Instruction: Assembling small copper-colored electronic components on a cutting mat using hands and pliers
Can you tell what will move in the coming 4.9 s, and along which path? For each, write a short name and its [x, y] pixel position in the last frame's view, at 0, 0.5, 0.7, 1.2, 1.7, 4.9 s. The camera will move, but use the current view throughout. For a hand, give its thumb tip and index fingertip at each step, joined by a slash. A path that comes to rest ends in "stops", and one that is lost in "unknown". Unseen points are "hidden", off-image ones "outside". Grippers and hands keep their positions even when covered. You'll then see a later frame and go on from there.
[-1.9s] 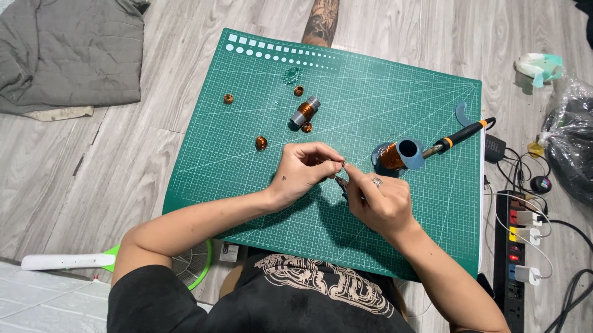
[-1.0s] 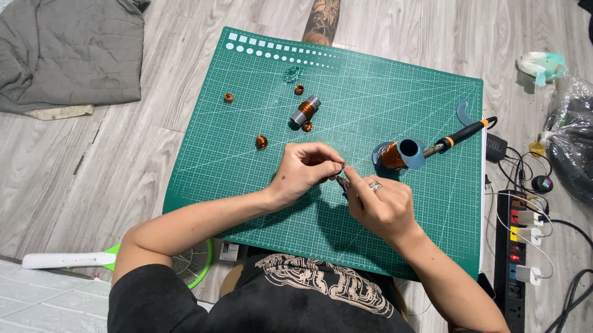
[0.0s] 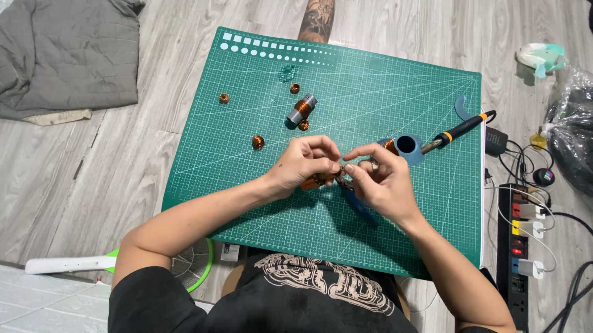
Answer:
copper coil pen-shaped assembly: [315, 181] [325, 179] [320, 165] [304, 179] [301, 179] [296, 185]
tiny copper wire ring: [342, 169] [341, 162] [341, 159] [340, 152] stops
left hand: [338, 166]/[340, 156] [346, 165]/[344, 157] [347, 164]/[347, 160] [324, 152]/[325, 153] [319, 150]/[320, 151] [318, 146]/[315, 150]
right hand: [349, 168]/[346, 159] [354, 162]/[348, 153] [363, 168]/[368, 147] [482, 229]/[471, 211] [460, 239]/[452, 209] unknown

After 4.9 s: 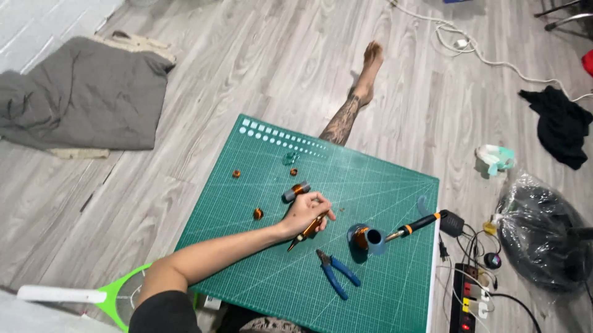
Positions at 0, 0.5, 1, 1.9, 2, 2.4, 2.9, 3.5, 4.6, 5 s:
copper coil pen-shaped assembly: [307, 231] [311, 228] [310, 237] [315, 215] [315, 215] [315, 216] [317, 214] stops

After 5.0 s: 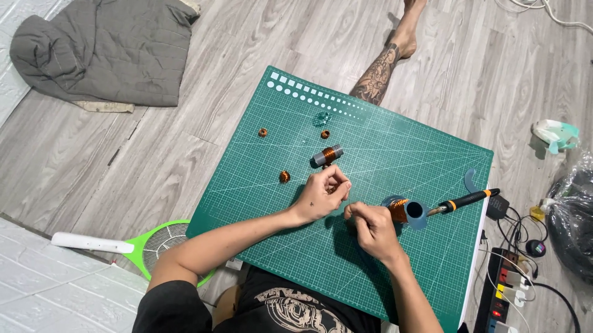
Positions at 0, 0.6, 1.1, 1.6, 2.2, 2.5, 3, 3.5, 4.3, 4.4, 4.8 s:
copper coil pen-shaped assembly: [330, 188] [331, 195] [334, 200] [336, 200] [332, 203] [330, 203] [339, 208] [338, 209] [329, 213] stops
left hand: [348, 183]/[349, 184] [347, 188]/[347, 189] [354, 197]/[352, 196] [352, 196]/[351, 196] [352, 199]/[351, 202] [349, 200]/[348, 204] [343, 193]/[350, 193] [344, 193]/[348, 190] [350, 211]/[351, 190] [350, 209]/[346, 194] [349, 195]/[350, 206]
right hand: [356, 211]/[347, 220] [352, 202]/[357, 185] [354, 204]/[355, 190] [359, 201]/[356, 194] [357, 203]/[358, 197] [356, 205]/[357, 197] [355, 203]/[354, 193] [354, 201]/[349, 194] [358, 200]/[352, 194] stops

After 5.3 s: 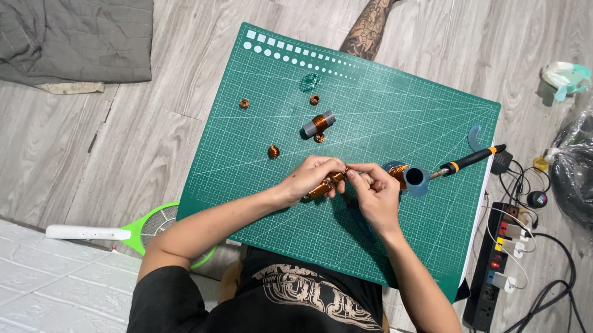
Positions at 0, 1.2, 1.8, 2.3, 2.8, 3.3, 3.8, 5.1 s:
left hand: [342, 164]/[346, 178] [340, 171]/[346, 184] [339, 173]/[342, 191] [342, 175]/[348, 196] [343, 169]/[344, 187] [343, 167]/[341, 185] [344, 165]/[340, 183] [346, 158]/[339, 180]

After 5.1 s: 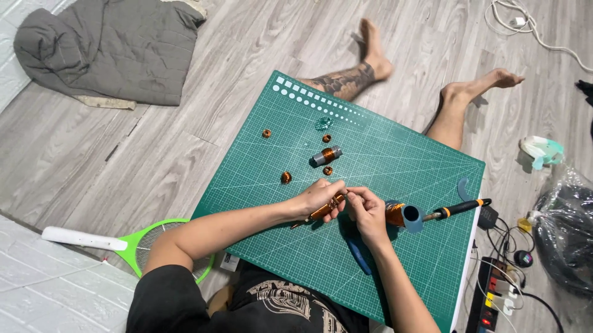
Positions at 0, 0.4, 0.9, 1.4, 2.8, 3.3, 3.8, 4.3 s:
copper coil pen-shaped assembly: [323, 210] [325, 210] [325, 209] [325, 207] [337, 200] [335, 204] stops
left hand: [348, 189]/[340, 209] [350, 188]/[343, 208] [352, 186]/[343, 208] [353, 186]/[346, 202] [353, 186]/[356, 195] [353, 189]/[355, 195] [352, 204]/[344, 191] [353, 193]/[355, 197]
right hand: [350, 194]/[345, 190] [352, 194]/[347, 188] [353, 192]/[347, 186] [354, 191]/[349, 184] [361, 194]/[354, 182] [361, 195]/[354, 188] [363, 191]/[357, 185] [364, 192]/[357, 183]

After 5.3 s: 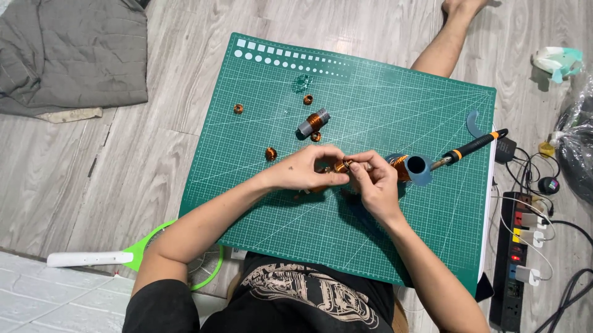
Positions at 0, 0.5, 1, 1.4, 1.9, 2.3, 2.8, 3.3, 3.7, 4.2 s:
copper coil pen-shaped assembly: [326, 179] [324, 177] [331, 166] [330, 169] [329, 172] [327, 171] [331, 164] [327, 163] [328, 161] hidden
left hand: [347, 177]/[351, 165] [339, 163]/[345, 150] [346, 172]/[345, 154] [343, 174]/[341, 159] [343, 161]/[347, 148] [344, 160]/[349, 153] [342, 171]/[341, 155] [342, 166]/[342, 154] [340, 161]/[343, 154] [338, 156]/[339, 150]

